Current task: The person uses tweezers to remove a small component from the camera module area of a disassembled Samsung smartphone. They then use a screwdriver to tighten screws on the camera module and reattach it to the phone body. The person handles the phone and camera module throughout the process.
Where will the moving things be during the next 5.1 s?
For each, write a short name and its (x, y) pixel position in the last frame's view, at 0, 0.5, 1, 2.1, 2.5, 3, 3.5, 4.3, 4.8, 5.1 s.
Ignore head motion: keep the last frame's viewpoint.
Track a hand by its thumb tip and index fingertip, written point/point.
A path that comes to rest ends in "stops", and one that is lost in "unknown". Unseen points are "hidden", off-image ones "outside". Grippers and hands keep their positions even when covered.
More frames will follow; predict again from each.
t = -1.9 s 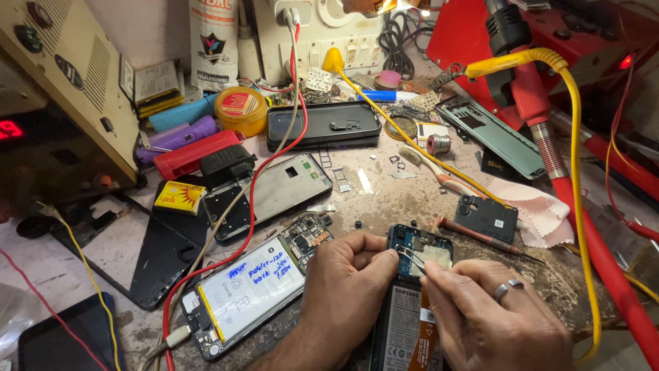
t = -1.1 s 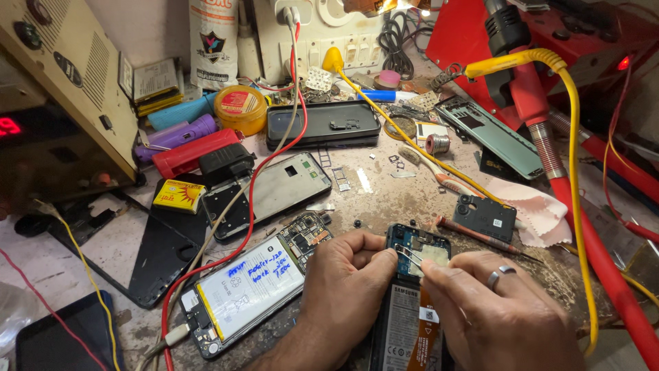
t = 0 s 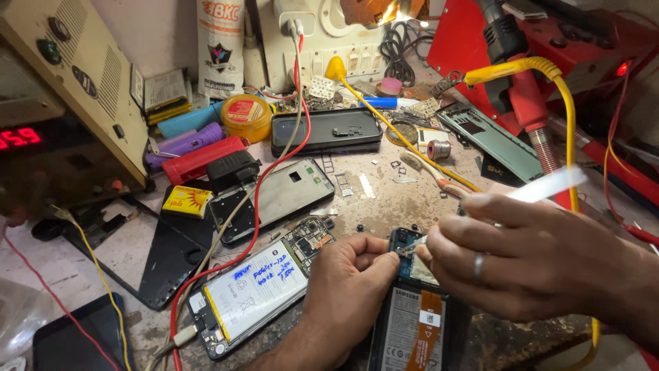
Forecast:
metal tweezers: (505, 203) (416, 260) (417, 254) (421, 257) (420, 257) (418, 260) (418, 258) (436, 258) (488, 245) (558, 282)
right hand: (459, 272)/(438, 258) (431, 293)/(434, 269) (457, 284)/(435, 255) (446, 293)/(429, 263) (447, 299)/(428, 262) (452, 299)/(434, 269) (451, 293)/(429, 262) (412, 261)/(416, 246) (496, 259)/(502, 208) (573, 284)/(560, 234)

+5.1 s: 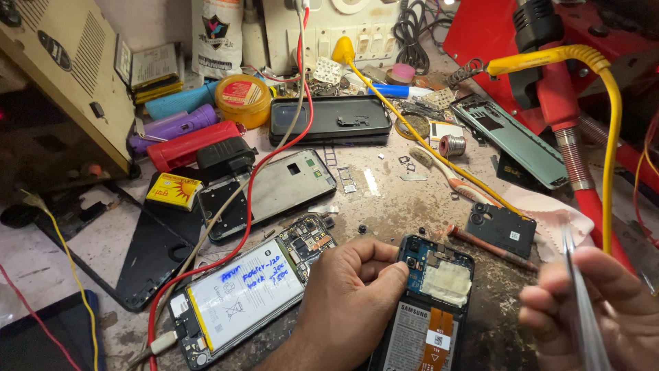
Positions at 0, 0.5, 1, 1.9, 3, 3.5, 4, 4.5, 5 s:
metal tweezers: (582, 304) (459, 320) (462, 319) (489, 324) (443, 326) (484, 337) (536, 316) (508, 353) (480, 345)
opened Samsung smartphone: (425, 316) (423, 316) (424, 316) (425, 321) (423, 324) (423, 323) (421, 336) (421, 328) (417, 310)
left hand: (401, 271)/(409, 271) (402, 269)/(406, 267) (402, 273)/(408, 270) (406, 271)/(413, 270) (406, 274)/(409, 276) (405, 271)/(410, 274) (404, 273)/(412, 275) (399, 263)/(408, 260) (389, 247)/(400, 241)
right hand: (599, 307)/(586, 250) (465, 330)/(490, 310) (454, 325)/(475, 310) (468, 330)/(476, 304) (427, 334)/(447, 328) (453, 331)/(471, 314) (493, 325)/(493, 299) (461, 330)/(482, 311) (436, 307)/(452, 287)

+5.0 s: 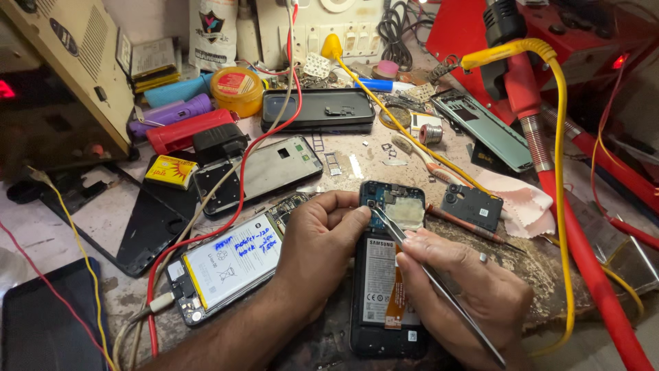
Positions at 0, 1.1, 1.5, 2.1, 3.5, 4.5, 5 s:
metal tweezers: (438, 285) (407, 291) (461, 267) (448, 293) (479, 275) (409, 289) (409, 292)
left hand: (366, 211)/(376, 208) (367, 216)/(372, 211) (369, 217)/(373, 213) (375, 223)/(383, 223) (373, 225)/(383, 226) (375, 225)/(383, 228) (374, 229)/(381, 232)
right hand: (404, 258)/(416, 238) (382, 265)/(396, 248) (426, 264)/(424, 239) (423, 274)/(434, 255) (431, 266)/(432, 239) (394, 281)/(407, 268) (389, 281)/(403, 270)

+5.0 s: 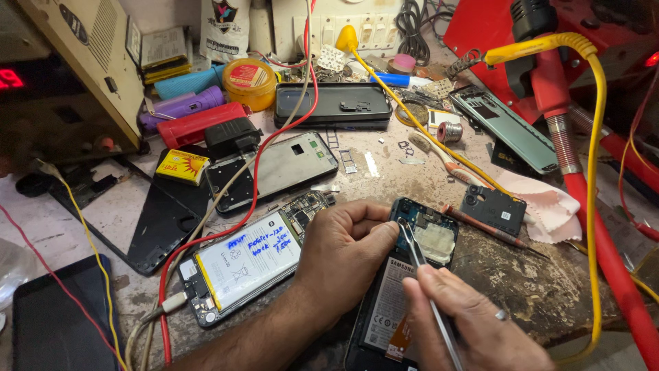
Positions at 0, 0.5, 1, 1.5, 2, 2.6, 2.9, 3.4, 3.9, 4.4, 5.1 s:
metal tweezers: (431, 299) (513, 271) (447, 298) (448, 299) (451, 298) (452, 299) (455, 299) (450, 300) (480, 254) (453, 225) (456, 222)
right hand: (409, 286)/(425, 275) (474, 275)/(473, 243) (431, 295)/(444, 273) (429, 294)/(433, 281) (435, 287)/(445, 274) (432, 290)/(441, 277) (440, 291)/(447, 276) (432, 291)/(441, 278) (436, 246)/(446, 228) (412, 228)/(431, 220) (419, 224)/(431, 218)

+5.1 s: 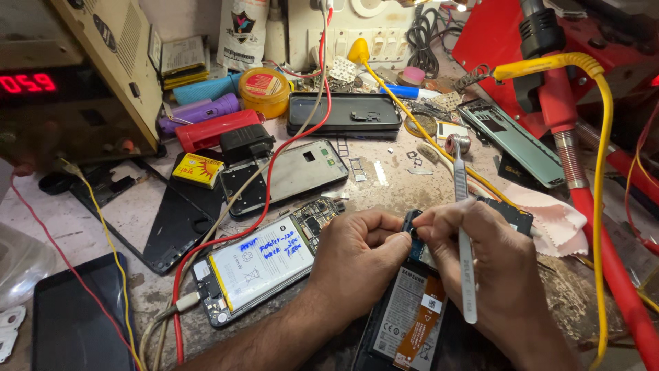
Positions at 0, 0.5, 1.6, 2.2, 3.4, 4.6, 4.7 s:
metal tweezers: (464, 232) (581, 268) (591, 290) (603, 274) (556, 246) (558, 255) (569, 255)
opened Samsung smartphone: (416, 295) (418, 291) (443, 314) stops
small camera module with flex connector: (415, 234) (506, 253) (508, 265) (530, 255) hidden hidden (495, 233)
small black camera module: hidden hidden (441, 218) hidden (492, 241) hidden hidden
left hand: (406, 239)/(411, 237) (408, 234)/(416, 227) (423, 231)/(431, 223) (438, 216)/(433, 218) (477, 240)/(486, 242) (485, 233)/(486, 237) (458, 211)/(452, 212)
right hand: (428, 233)/(440, 228) (519, 257)/(553, 250) (525, 274)/(556, 266) (548, 265)/(575, 253) (502, 255)/(538, 257) (498, 247)/(535, 250) (501, 245)/(542, 250)

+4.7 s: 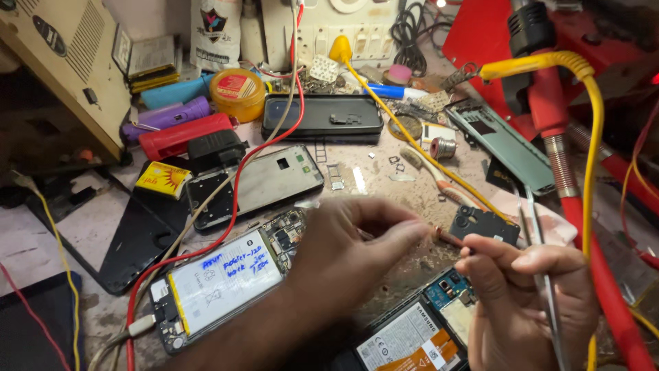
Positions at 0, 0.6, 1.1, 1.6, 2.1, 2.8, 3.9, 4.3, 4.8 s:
metal tweezers: (544, 278) (529, 284) (518, 285) (527, 280) (519, 281) (517, 287) (488, 278) (483, 275) (504, 294)
opened Samsung smartphone: (420, 332) (420, 332) (420, 332) (420, 332) (420, 332) (420, 332) (420, 332) (440, 317) (440, 320)
small camera module with flex connector: (468, 250) (452, 254) (439, 256) (444, 259) (438, 255) (435, 254) hidden hidden (435, 281)
small black camera module: hidden (382, 259) (408, 259) (439, 259) (434, 253) (431, 242) (386, 252) (371, 255) (371, 255)
left hand: (424, 230)/(420, 229) (346, 258)/(349, 254) (368, 284)/(370, 279) (430, 251)/(435, 256) (425, 243)/(438, 256) (421, 240)/(435, 259) (363, 270)/(371, 263) (415, 325)/(400, 330) (415, 318)/(401, 329)
right hand: (473, 265)/(515, 272) (458, 262)/(500, 259) (447, 265)/(486, 264) (455, 266)/(500, 274) (449, 261)/(488, 271) (446, 263)/(484, 264) (452, 290)/(461, 282) (454, 292)/(456, 277) (466, 293)/(474, 292)

